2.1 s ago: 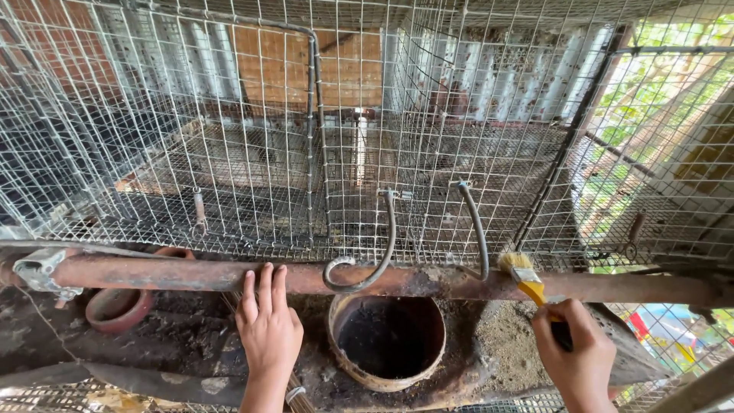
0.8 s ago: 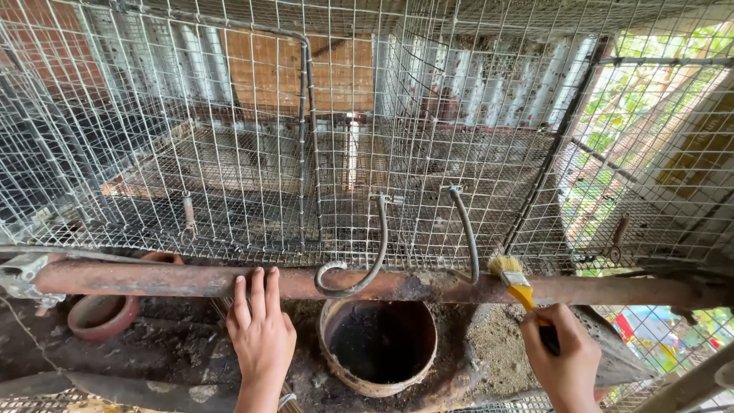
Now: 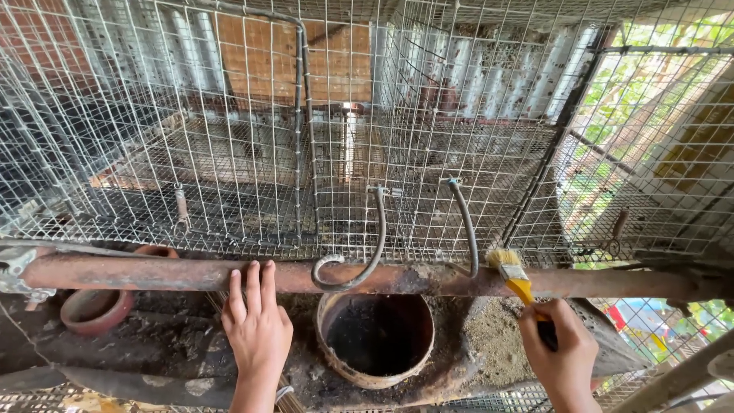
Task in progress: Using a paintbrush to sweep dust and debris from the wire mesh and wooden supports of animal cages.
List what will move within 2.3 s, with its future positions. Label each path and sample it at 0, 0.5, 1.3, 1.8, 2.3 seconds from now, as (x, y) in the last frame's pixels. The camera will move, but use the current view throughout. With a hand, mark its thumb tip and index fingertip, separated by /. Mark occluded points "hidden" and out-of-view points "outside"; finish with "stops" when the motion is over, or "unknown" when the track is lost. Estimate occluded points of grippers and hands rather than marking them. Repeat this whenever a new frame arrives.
yellow-handled paintbrush: (522, 291) (533, 292) (503, 292) (499, 291) (614, 365)
right hand: (528, 314)/(531, 319) (548, 320)/(547, 323) (525, 307)/(522, 311) (517, 315)/(517, 316) (659, 367)/(646, 387)

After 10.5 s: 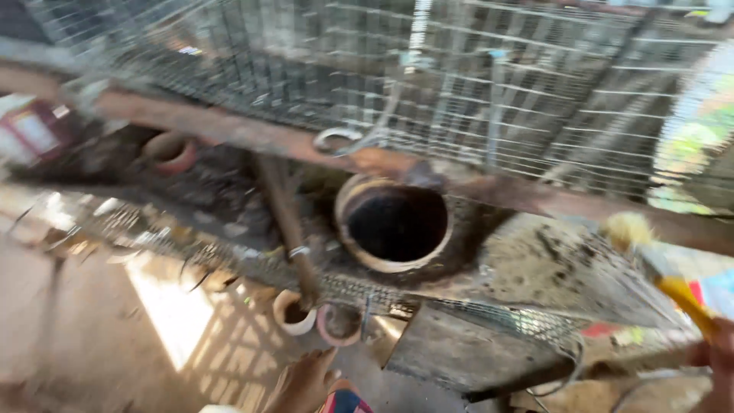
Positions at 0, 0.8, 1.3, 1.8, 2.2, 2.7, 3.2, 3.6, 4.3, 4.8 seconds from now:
yellow-handled paintbrush: (679, 294) (532, 168) (510, 180) (733, 239) (595, 202) (574, 202) (661, 229) (716, 218) outside outside
left hand: (338, 372)/(335, 348) (383, 221)/(390, 194) (404, 197)/(415, 153) (410, 201)/(411, 156) stops
right hand: (726, 330)/(705, 322) (530, 203)/(533, 184) (518, 212)/(510, 209) outside (608, 240)/(600, 243) (580, 230)/(573, 224) (675, 253)/(668, 243) (733, 226)/(731, 221) outside outside

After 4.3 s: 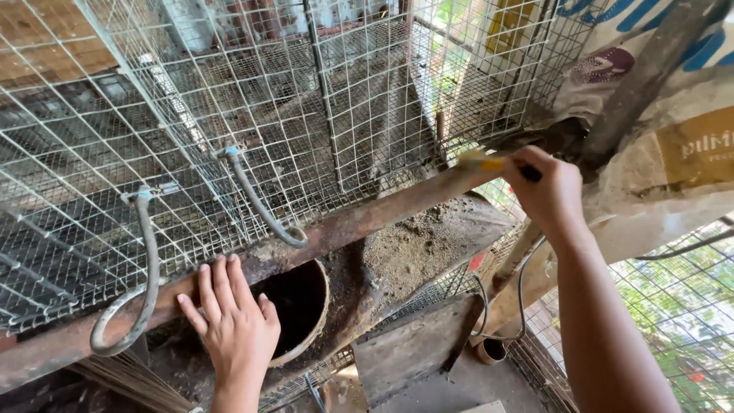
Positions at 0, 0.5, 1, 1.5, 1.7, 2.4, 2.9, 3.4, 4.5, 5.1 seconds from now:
yellow-handled paintbrush: (495, 165) (541, 213) (513, 223) (542, 247) (570, 283) (588, 292) (519, 269) (507, 270) (469, 165) (479, 160)
left hand: (260, 297)/(232, 259) (255, 298)/(230, 262) (252, 300)/(230, 262) (252, 301)/(230, 262) (251, 298)/(225, 262) (250, 302)/(229, 265) (247, 288)/(229, 263) (256, 283)/(224, 259) stops
right hand: (509, 163)/(508, 163) (568, 223)/(557, 228) (535, 236)/(527, 244) (564, 256)/(553, 259) (610, 298)/(595, 296) (624, 304)/(611, 301) (547, 270)/(536, 267) (529, 273)/(522, 270) (488, 157)/(485, 162) (490, 156)/(487, 159)

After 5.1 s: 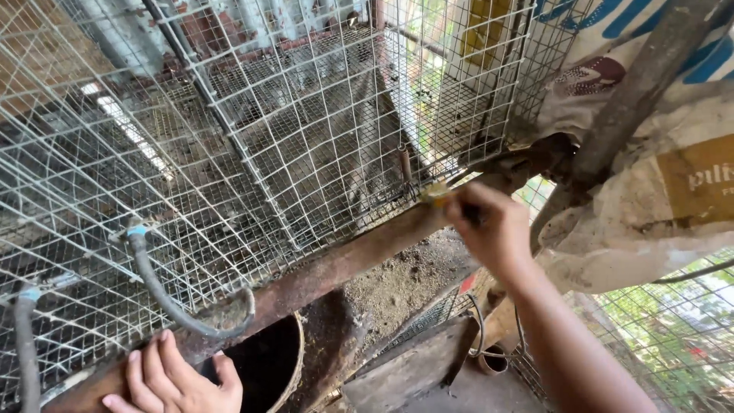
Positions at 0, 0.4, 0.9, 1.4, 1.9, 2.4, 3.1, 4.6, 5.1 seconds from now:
yellow-handled paintbrush: (452, 201) (460, 207) (316, 266) (283, 270) (382, 268) (320, 304) (344, 295) (461, 287) (534, 213)
right hand: (464, 197)/(462, 200) (470, 210)/(471, 219) (323, 253)/(338, 266) (281, 248)/(303, 272) (412, 248)/(410, 268) (339, 296)/(328, 301) (356, 288)/(347, 289) (499, 313)/(488, 309) (553, 235)/(543, 227)

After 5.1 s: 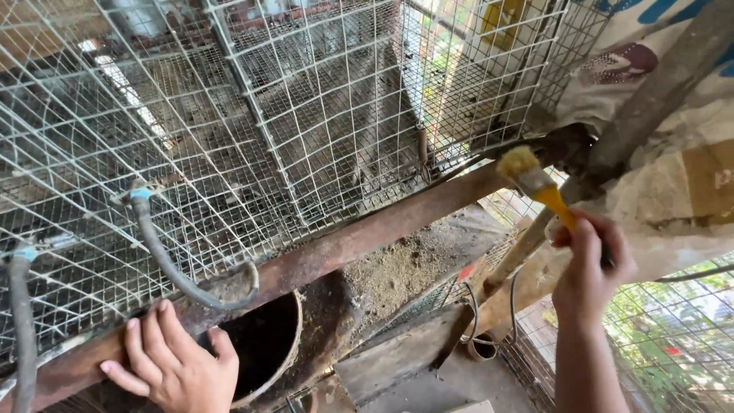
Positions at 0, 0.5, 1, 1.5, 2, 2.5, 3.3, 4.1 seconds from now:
yellow-handled paintbrush: (553, 201) (472, 215) (461, 181) (513, 158) (531, 199) (475, 221) (466, 250) (392, 320)
left hand: (205, 328)/(163, 306) (203, 330)/(165, 307) (210, 327)/(166, 306) (212, 326)/(168, 305) (208, 330)/(171, 304) (213, 335)/(176, 303) (224, 338)/(178, 300) (213, 336)/(176, 302)
right hand: (570, 223)/(561, 215) (505, 215)/(491, 216) (483, 150)/(487, 156) (535, 141)/(538, 158) (583, 186)/(568, 196) (515, 216)/(512, 234) (501, 270)/(492, 288) (419, 346)/(412, 356)

